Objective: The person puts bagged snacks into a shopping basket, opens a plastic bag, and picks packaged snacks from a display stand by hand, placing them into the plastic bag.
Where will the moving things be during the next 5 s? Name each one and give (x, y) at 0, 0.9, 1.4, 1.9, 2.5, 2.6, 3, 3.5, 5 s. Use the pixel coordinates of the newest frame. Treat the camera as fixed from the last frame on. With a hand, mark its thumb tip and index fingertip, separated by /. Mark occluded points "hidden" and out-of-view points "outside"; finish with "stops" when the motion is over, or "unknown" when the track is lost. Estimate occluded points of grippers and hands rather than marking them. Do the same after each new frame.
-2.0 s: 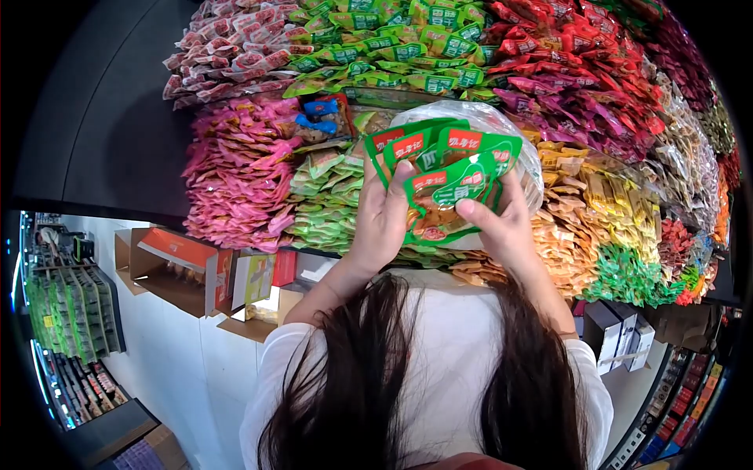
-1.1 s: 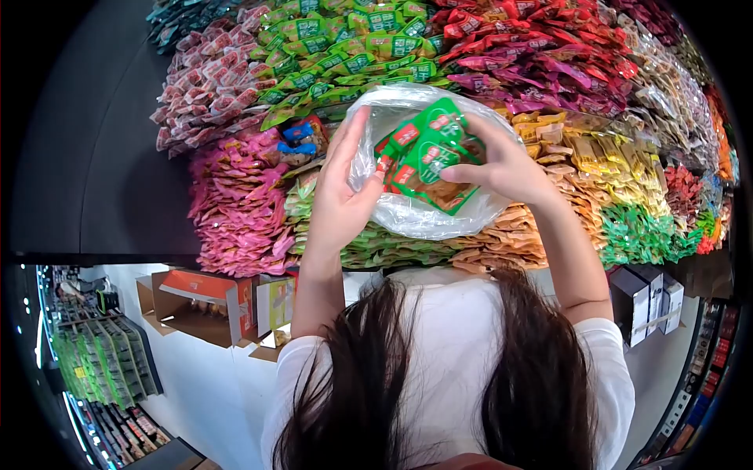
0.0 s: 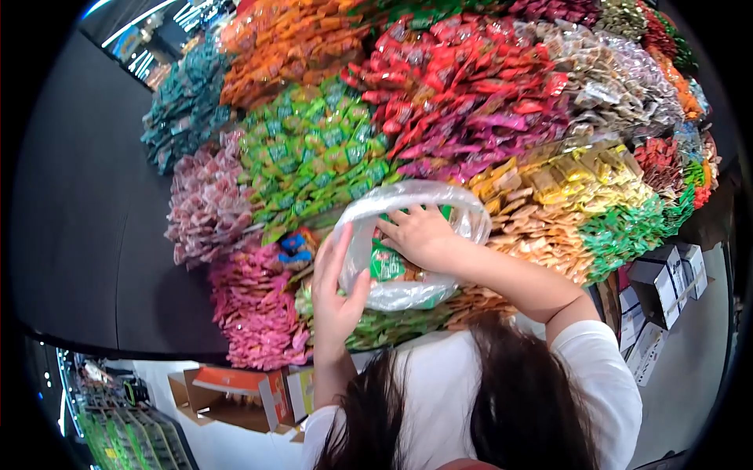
bunch of green snack packets: (398, 253) (412, 243) stops
white and orange snack packets: hidden hidden hidden hidden (575, 64) (574, 61) (588, 99) (535, 246) (525, 246)
left hand: (365, 277)/(349, 229) (319, 278)/(307, 240) (374, 277)/(333, 258) (374, 274)/(332, 259) (355, 272)/(325, 259) (345, 275)/(320, 261) (433, 312)/(419, 279) (531, 259)/(523, 236) (514, 266)/(506, 242)
right hand: (389, 250)/(383, 224) (511, 209)/(508, 188) (616, 107)/(613, 87) (602, 77)/(598, 69) (568, 60)/(572, 59) (571, 57)/(575, 56) (595, 89)/(589, 85) (544, 230)/(538, 232) (548, 245)/(541, 214)

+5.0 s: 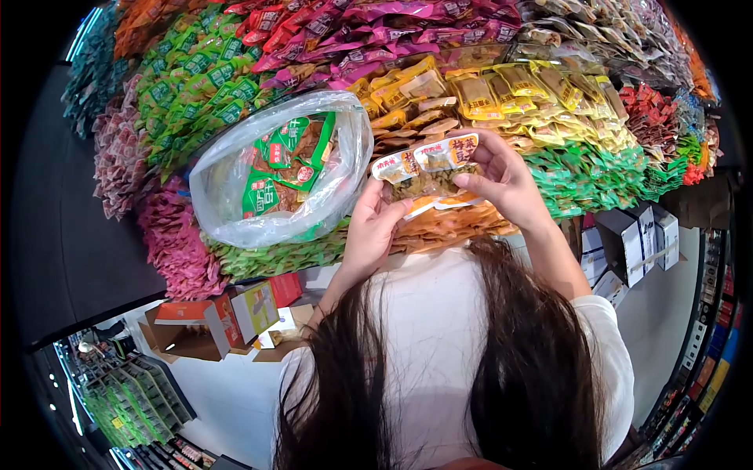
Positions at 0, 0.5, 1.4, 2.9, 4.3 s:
white and orange snack packets: (428, 174) (429, 179) (409, 198) (413, 231) (414, 253)
red-edged clear snack packet: hidden hidden hidden (439, 128) (443, 169)
left hand: (410, 200)/(404, 165) (417, 208)/(411, 161) (418, 194)/(413, 169) (429, 252)/(422, 164) (422, 277)/(431, 209)
right hand: (459, 178)/(458, 133) (447, 190)/(437, 138) (436, 206)/(423, 150) (447, 99)/(452, 97) (426, 132)/(423, 136)

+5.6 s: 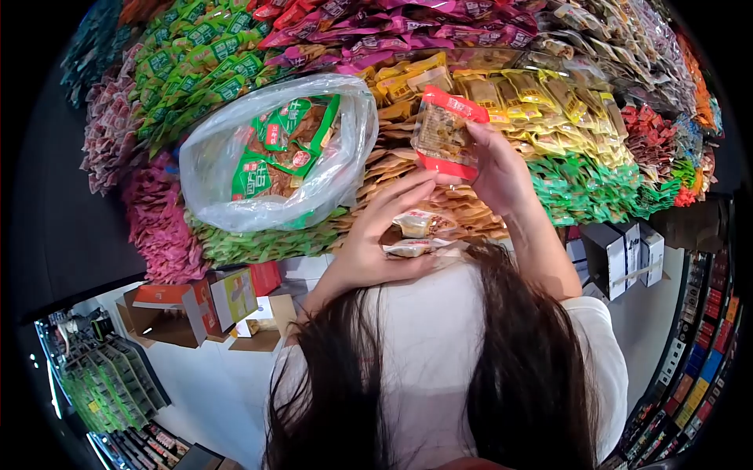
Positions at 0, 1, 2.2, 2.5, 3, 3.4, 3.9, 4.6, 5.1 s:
white and orange snack packets: (416, 235) (397, 236) (396, 231) (397, 213) (399, 190) (312, 192) (225, 153) (231, 133) (236, 120)
red-edged clear snack packet: (448, 134) (441, 153) (418, 168) (450, 138) (380, 252) (269, 304) (217, 203) (219, 168) (152, 201)
left hand: (428, 256)/(436, 184) (404, 265)/(417, 188) (399, 256)/(408, 162) (408, 225)/(399, 157) (389, 192)/(397, 155) (263, 266)/(265, 171) (210, 196)/(195, 168) outside outside
right hand: (473, 123)/(445, 114) (464, 136)/(441, 124) (429, 173)/(425, 129) (460, 141)/(453, 120) (410, 262)/(394, 230) (340, 272)/(313, 234) (250, 195)/(237, 174) (249, 165)/(236, 142) outside

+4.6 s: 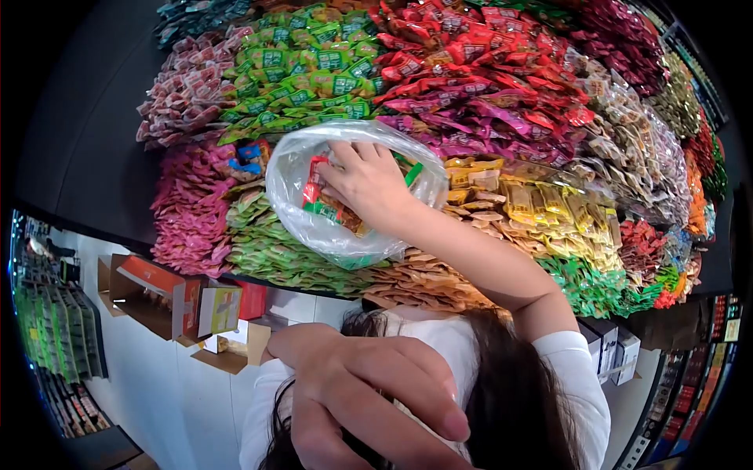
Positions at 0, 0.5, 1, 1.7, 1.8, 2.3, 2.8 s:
red-edged clear snack packet: hidden hidden (564, 80) (475, 100) (409, 160) (311, 195) (321, 174)
left hand: outside outside outside (347, 349)/(351, 329) (303, 239)/(291, 215) (281, 230)/(274, 186) (291, 222)/(268, 166)
right hand: (334, 196)/(329, 172) (493, 118)/(495, 105) (558, 87)/(556, 72) (502, 96)/(501, 93) (431, 142)/(429, 135) (311, 190)/(306, 175) (335, 212)/(320, 190)

